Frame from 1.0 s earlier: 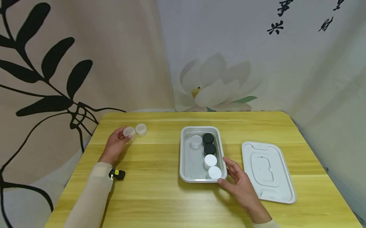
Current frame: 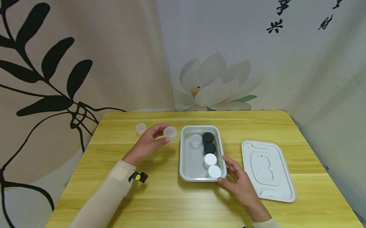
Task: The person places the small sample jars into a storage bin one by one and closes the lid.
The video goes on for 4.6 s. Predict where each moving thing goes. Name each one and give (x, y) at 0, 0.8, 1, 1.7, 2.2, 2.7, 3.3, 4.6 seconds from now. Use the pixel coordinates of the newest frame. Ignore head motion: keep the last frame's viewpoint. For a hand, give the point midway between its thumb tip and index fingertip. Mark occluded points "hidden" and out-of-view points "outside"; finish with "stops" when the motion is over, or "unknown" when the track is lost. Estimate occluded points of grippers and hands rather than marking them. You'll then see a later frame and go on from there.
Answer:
small translucent sample jar: (170, 133) (198, 143) (199, 146) (197, 151) stops
left hand: (167, 132) (195, 142) (195, 146) (194, 151) (193, 152) (194, 151) (191, 144) (132, 121)

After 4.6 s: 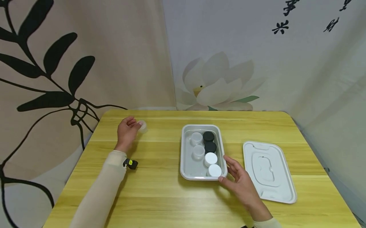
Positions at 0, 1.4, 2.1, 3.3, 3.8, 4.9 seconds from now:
small translucent sample jar: (142, 126) (146, 125) (179, 133) (200, 160) stops
left hand: (134, 120) (144, 124) (177, 133) (197, 161) (197, 165) (195, 162)

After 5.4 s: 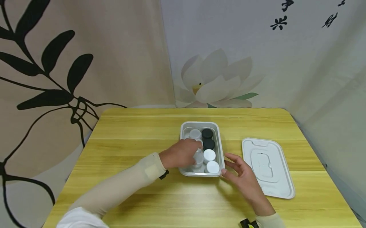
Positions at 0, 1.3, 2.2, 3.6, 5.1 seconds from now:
white plastic bin lid: (268, 167) (268, 167) (268, 167) (274, 160) (211, 111)
left hand: (195, 157) (243, 173) (242, 182) (247, 171) (181, 125)
right hand: (219, 162) (267, 166) (298, 179) (298, 173) (234, 107)

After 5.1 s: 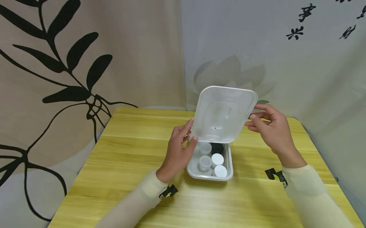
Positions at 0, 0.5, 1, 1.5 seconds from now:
white plastic bin lid: (223, 115) (219, 116) (216, 128) (212, 147)
left hand: (192, 127) (183, 119) (187, 131) (184, 153)
right hand: (246, 112) (246, 116) (242, 138) (231, 161)

